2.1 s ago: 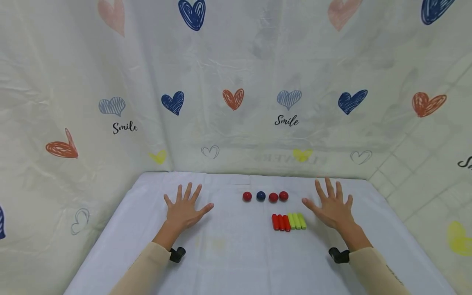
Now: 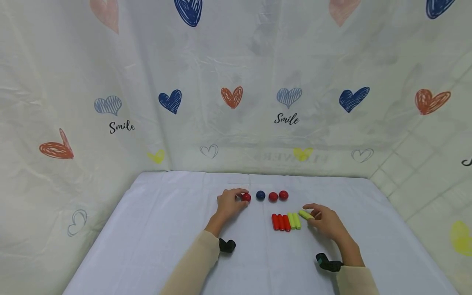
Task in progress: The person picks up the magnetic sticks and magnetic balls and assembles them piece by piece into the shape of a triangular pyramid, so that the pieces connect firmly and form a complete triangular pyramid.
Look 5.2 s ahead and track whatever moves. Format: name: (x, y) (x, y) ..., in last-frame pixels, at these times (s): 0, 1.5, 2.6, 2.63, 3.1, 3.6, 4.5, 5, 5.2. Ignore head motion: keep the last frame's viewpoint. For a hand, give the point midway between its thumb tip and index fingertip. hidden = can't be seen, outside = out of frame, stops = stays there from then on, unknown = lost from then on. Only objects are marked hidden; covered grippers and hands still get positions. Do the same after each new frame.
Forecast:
red magnetic ball: (246, 197) (240, 205) (243, 210) (243, 210) (242, 212) (241, 212) (232, 213) stops
lime green magnetic stick: (306, 215) (269, 206) (256, 212) (256, 212) (255, 213) (253, 212) (245, 212) stops
left hand: (254, 197) (247, 205) (251, 211) (251, 211) (251, 213) (250, 214) (241, 214) stops
right hand: (313, 216) (275, 207) (263, 214) (263, 214) (263, 214) (265, 211) (288, 201) (296, 196) (295, 194)

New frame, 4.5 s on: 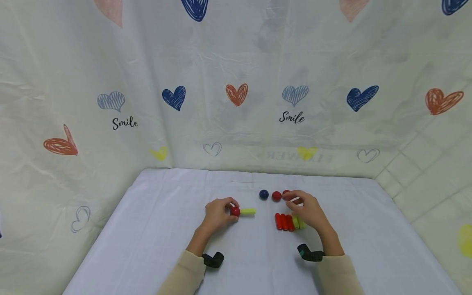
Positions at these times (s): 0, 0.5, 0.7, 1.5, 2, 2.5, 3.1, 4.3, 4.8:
red magnetic ball: (286, 193) (286, 193) (286, 193) (287, 195) (291, 195) (291, 193) (272, 202) (259, 211) (259, 211)
right hand: (292, 201) (300, 196) (299, 194) (293, 195) (296, 196) (296, 194) (278, 204) (265, 213) (264, 213)

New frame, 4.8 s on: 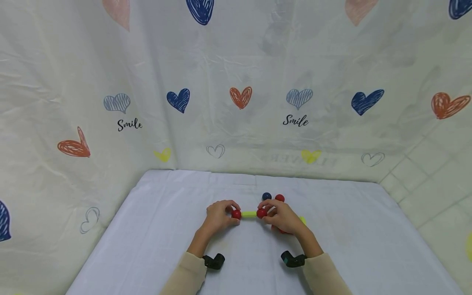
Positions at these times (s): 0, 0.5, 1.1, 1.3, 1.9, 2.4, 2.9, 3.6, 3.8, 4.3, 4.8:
red magnetic ball: (236, 215) (236, 217) (236, 219) (236, 220) (236, 232) stops
red magnetic ball: (262, 213) (261, 212) (261, 213) (261, 214) (252, 212) (249, 211) (243, 208) stops
lime green magnetic stick: (249, 214) (249, 215) (249, 216) (249, 217) (245, 221) (243, 221) (238, 218) stops
right hand: (267, 215) (266, 214) (266, 215) (265, 215) (262, 214) (270, 208) (291, 199) (309, 219) (309, 221) (311, 220) (314, 220)

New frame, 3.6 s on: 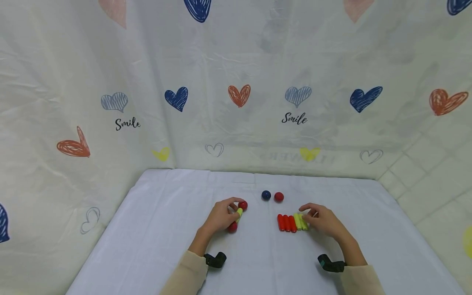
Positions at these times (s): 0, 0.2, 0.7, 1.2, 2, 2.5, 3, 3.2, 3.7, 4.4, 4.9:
lime green magnetic stick: (302, 221) (303, 221) (305, 219) (308, 217) (309, 216) (306, 211) (294, 211) (289, 211) (270, 213) (252, 212) (248, 211)
right hand: (308, 216) (308, 218) (311, 217) (313, 217) (315, 217) (312, 212) (300, 211) (294, 212) (276, 214) (257, 213) (254, 212)

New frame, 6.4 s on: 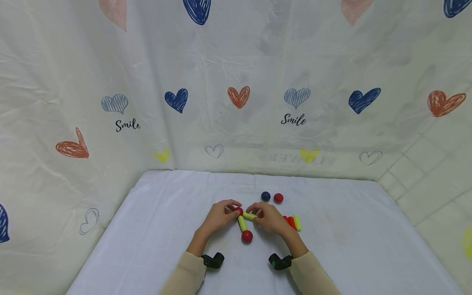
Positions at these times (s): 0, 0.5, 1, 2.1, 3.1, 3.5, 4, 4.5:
red magnetic ball: (278, 197) (278, 197) hidden (278, 198) (277, 199) (270, 206) (263, 210) (262, 212)
right hand: (257, 217) (260, 213) (278, 199) (285, 199) (282, 202) (275, 208) (268, 212) (267, 214)

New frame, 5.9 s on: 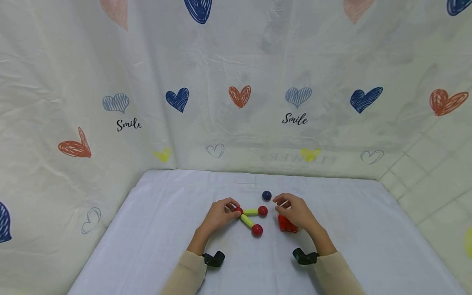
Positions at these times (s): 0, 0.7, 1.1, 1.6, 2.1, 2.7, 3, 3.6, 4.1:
lime green magnetic stick: (299, 222) (299, 222) (300, 223) (302, 221) (303, 221) (302, 215) (297, 212) (278, 213) (264, 209)
right hand: (282, 206) (303, 215) (304, 218) (306, 217) (306, 218) (306, 210) (302, 208) (284, 208) (270, 206)

